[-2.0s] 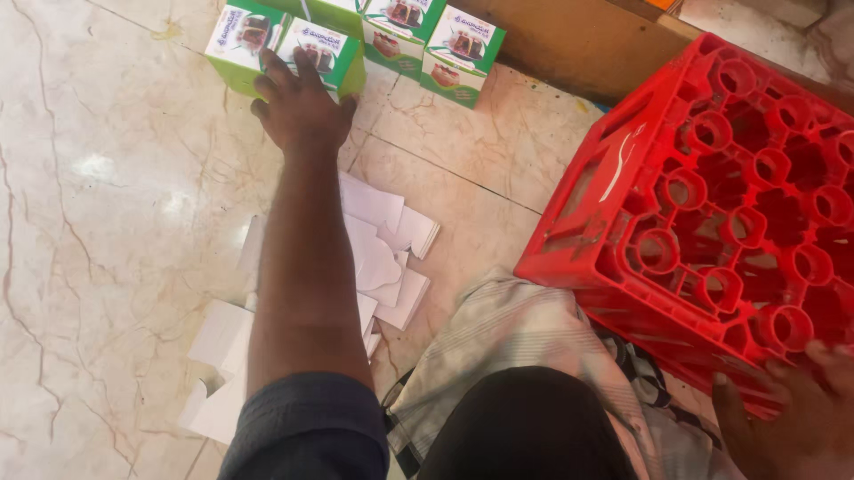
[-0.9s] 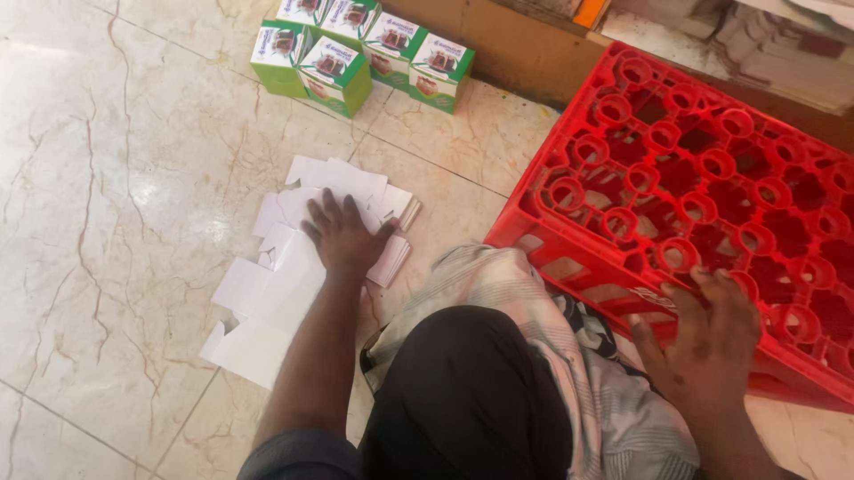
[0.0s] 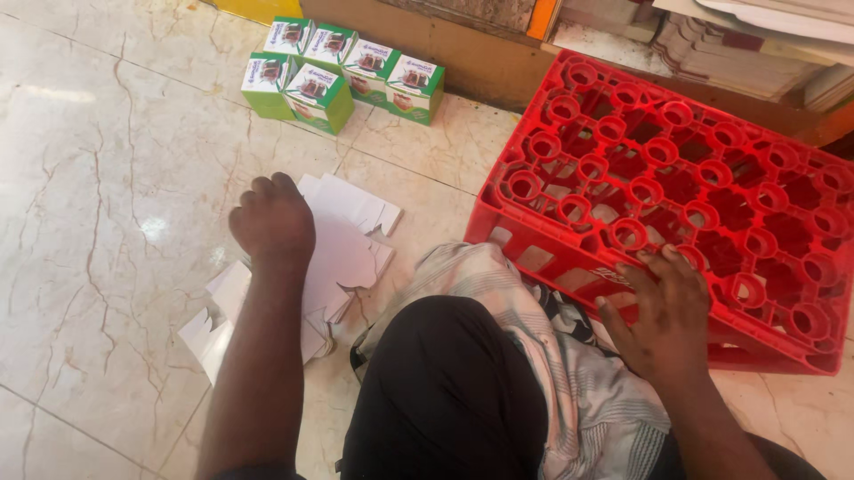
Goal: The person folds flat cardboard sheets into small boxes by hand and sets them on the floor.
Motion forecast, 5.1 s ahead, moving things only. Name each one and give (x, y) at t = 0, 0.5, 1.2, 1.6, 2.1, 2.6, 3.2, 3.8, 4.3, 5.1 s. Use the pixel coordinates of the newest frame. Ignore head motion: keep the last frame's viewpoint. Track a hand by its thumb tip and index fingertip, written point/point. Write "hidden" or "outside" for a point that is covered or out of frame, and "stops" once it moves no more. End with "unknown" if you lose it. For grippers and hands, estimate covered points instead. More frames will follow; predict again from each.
white and lime-green die-cut cardboard sheet: (304, 273) (488, 143) (725, 147) (730, 171) (767, 195) (788, 158) (765, 145) (776, 158) (718, 164) (729, 158)
left hand: (290, 197)/(283, 197) (494, 221)/(462, 187) (622, 300)/(611, 274) (620, 298)/(621, 290) (630, 299)/(620, 290) (654, 252)/(643, 250) (639, 248)/(639, 240) (633, 249)/(634, 241) (661, 280)/(630, 266) (645, 284)/(629, 273)
right hand: (604, 300)/(627, 269) (630, 304)/(659, 275) (668, 316)/(685, 286) (660, 332)/(681, 289) (665, 322)/(682, 319) (686, 269)/(704, 270) (673, 250)/(681, 244) (678, 268)/(671, 255) (675, 278)/(669, 266) (680, 271)/(701, 253)

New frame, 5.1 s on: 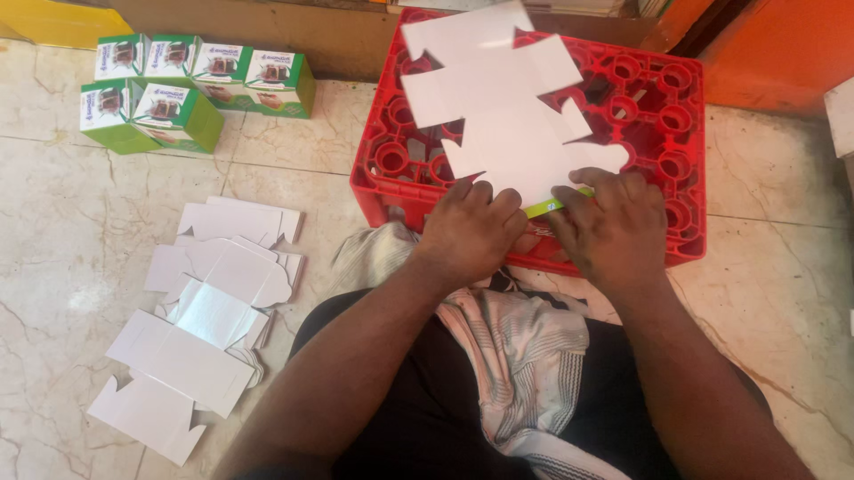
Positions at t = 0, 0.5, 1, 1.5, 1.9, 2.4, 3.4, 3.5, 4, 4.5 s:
white and lime-green die-cut cardboard sheet: (502, 109) (474, 128) (458, 146) (439, 153) (436, 159) (440, 160) (443, 156) (444, 156) (455, 159) (461, 149)
left hand: (525, 235)/(508, 229) (522, 249)/(512, 190) (502, 220)/(502, 214) (536, 191)/(516, 189) (536, 186)/(520, 166) (498, 193)/(487, 156) (494, 182)/(495, 154) (494, 181)/(495, 154) (514, 189)/(510, 161) (509, 214)/(507, 194)
right hand: (552, 214)/(562, 193) (580, 213)/(584, 187) (577, 220)/(578, 205) (580, 214)/(586, 201) (542, 211)/(550, 180) (522, 245)/(543, 186) (539, 245)/(548, 193) (550, 245)/(559, 190) (511, 254)/(537, 182) (522, 244)/(542, 190)

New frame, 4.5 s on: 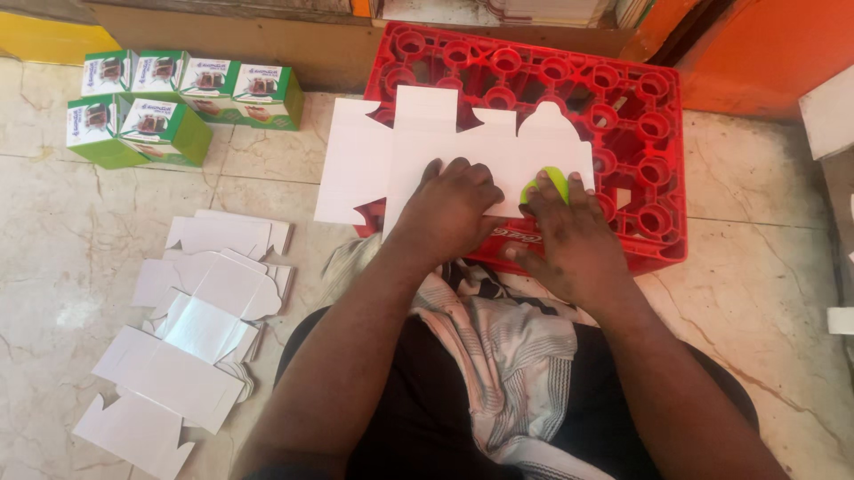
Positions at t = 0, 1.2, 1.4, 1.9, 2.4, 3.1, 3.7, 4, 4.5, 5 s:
white and lime-green die-cut cardboard sheet: (451, 160) (454, 161) (452, 162) (457, 161) (464, 159) (503, 157) (517, 159) stops
left hand: (498, 223)/(496, 203) (488, 196)/(483, 171) (480, 197)/(465, 156) (471, 203)/(471, 160) (473, 205)/(483, 167) (486, 239)/(477, 194) (488, 182)/(475, 146) (486, 179)/(475, 153) (544, 241)/(515, 183) (480, 216)/(472, 185)
right hand: (511, 252)/(530, 199) (500, 263)/(510, 196) (503, 260)/(512, 200) (496, 266)/(507, 200) (490, 250)/(494, 200) (501, 251)/(528, 188) (512, 247)/(544, 196) (516, 245)/(542, 196) (528, 253)/(536, 193) (511, 258)/(537, 192)

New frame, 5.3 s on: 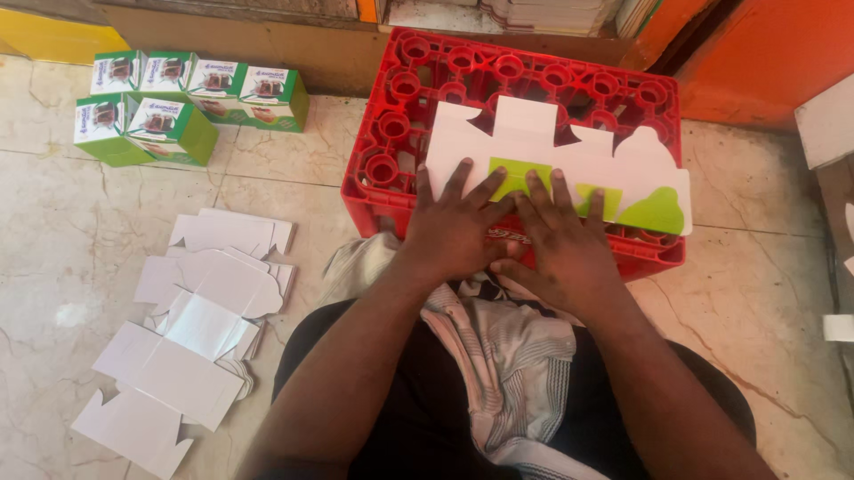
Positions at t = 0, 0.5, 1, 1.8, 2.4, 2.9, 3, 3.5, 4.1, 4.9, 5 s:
white and lime-green die-cut cardboard sheet: (555, 165) (562, 165) (563, 166) (567, 164) (571, 166) (586, 161) (581, 158) (562, 168) (574, 178) (584, 181) (580, 182)
left hand: (516, 255)/(511, 196) (475, 215)/(471, 206) (474, 175)/(461, 168) (502, 222)/(493, 220) (519, 241)/(512, 232) (506, 237)/(494, 231) (519, 255)/(512, 248) (546, 248)/(529, 229) (541, 255)/(535, 224) (487, 211)/(490, 207) (487, 201)/(496, 188)
right hand: (496, 268)/(523, 198) (507, 258)/(531, 194) (509, 258)/(529, 196) (544, 222)/(555, 203) (551, 228)/(561, 210) (575, 224)/(591, 201) (580, 220)/(594, 195) (555, 258)/(561, 206) (542, 242)/(553, 204) (552, 237)/(558, 216) (553, 242)/(550, 212)

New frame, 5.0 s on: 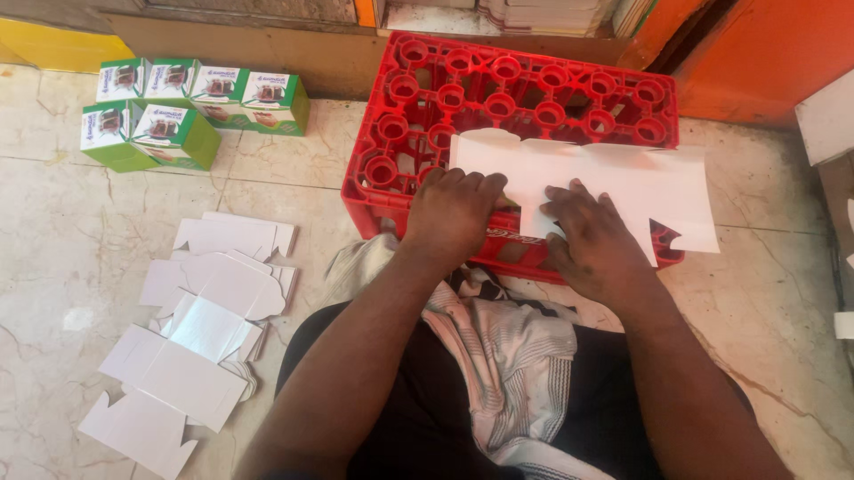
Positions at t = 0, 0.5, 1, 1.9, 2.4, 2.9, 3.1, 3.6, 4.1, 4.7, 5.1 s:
white and lime-green die-cut cardboard sheet: (579, 180) (583, 182) (579, 180) (576, 178) (579, 178) (580, 176) (575, 175) (576, 175) (574, 175) (532, 167) (531, 165)
left hand: (487, 200)/(496, 187) (513, 206)/(494, 178) (532, 243)/(504, 189) (533, 277)/(508, 191) (524, 265)/(512, 194) (526, 269)/(512, 190) (525, 267)/(510, 191) (509, 248)/(500, 195) (517, 253)/(511, 199) (521, 245)/(508, 197) (525, 245)/(511, 198)
right hand: (553, 240)/(550, 211) (532, 247)/(535, 208) (532, 247)/(525, 205) (535, 243)/(523, 203) (550, 216)/(550, 206) (527, 242)/(545, 190) (517, 256)/(528, 193) (548, 249)/(562, 197) (536, 251)/(559, 191) (567, 216)/(583, 186) (573, 195)/(579, 184)

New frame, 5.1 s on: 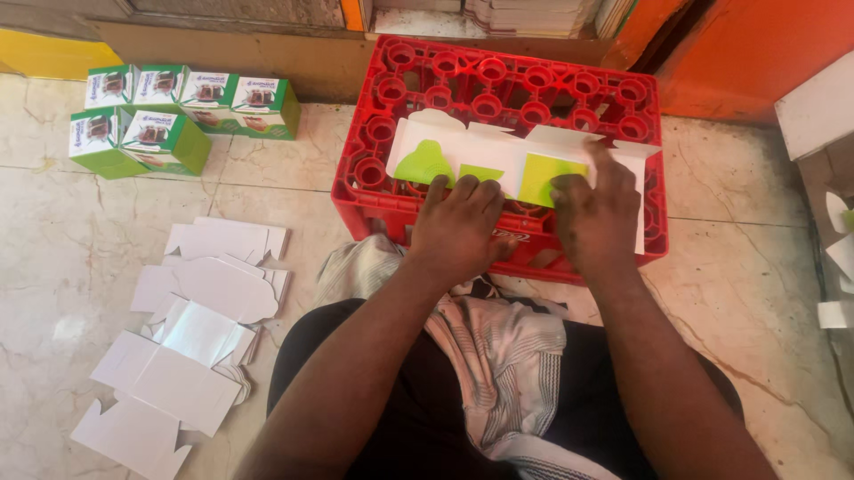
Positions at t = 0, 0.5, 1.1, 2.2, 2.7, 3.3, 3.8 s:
white and lime-green die-cut cardboard sheet: (518, 167) (517, 165) (513, 161) (481, 169) (479, 171) (472, 150) (442, 181)
left hand: (514, 245)/(499, 200) (514, 246)/(501, 197) (510, 242)/(505, 197) (531, 256)/(526, 205) (524, 231)/(533, 217) (511, 206)/(489, 186) (441, 168)/(401, 149)
right hand: (560, 195)/(566, 184) (520, 255)/(526, 189) (556, 252)/(561, 202) (567, 224)/(581, 206) (549, 228)/(573, 229) (572, 230)/(588, 232) (453, 372)/(462, 348)

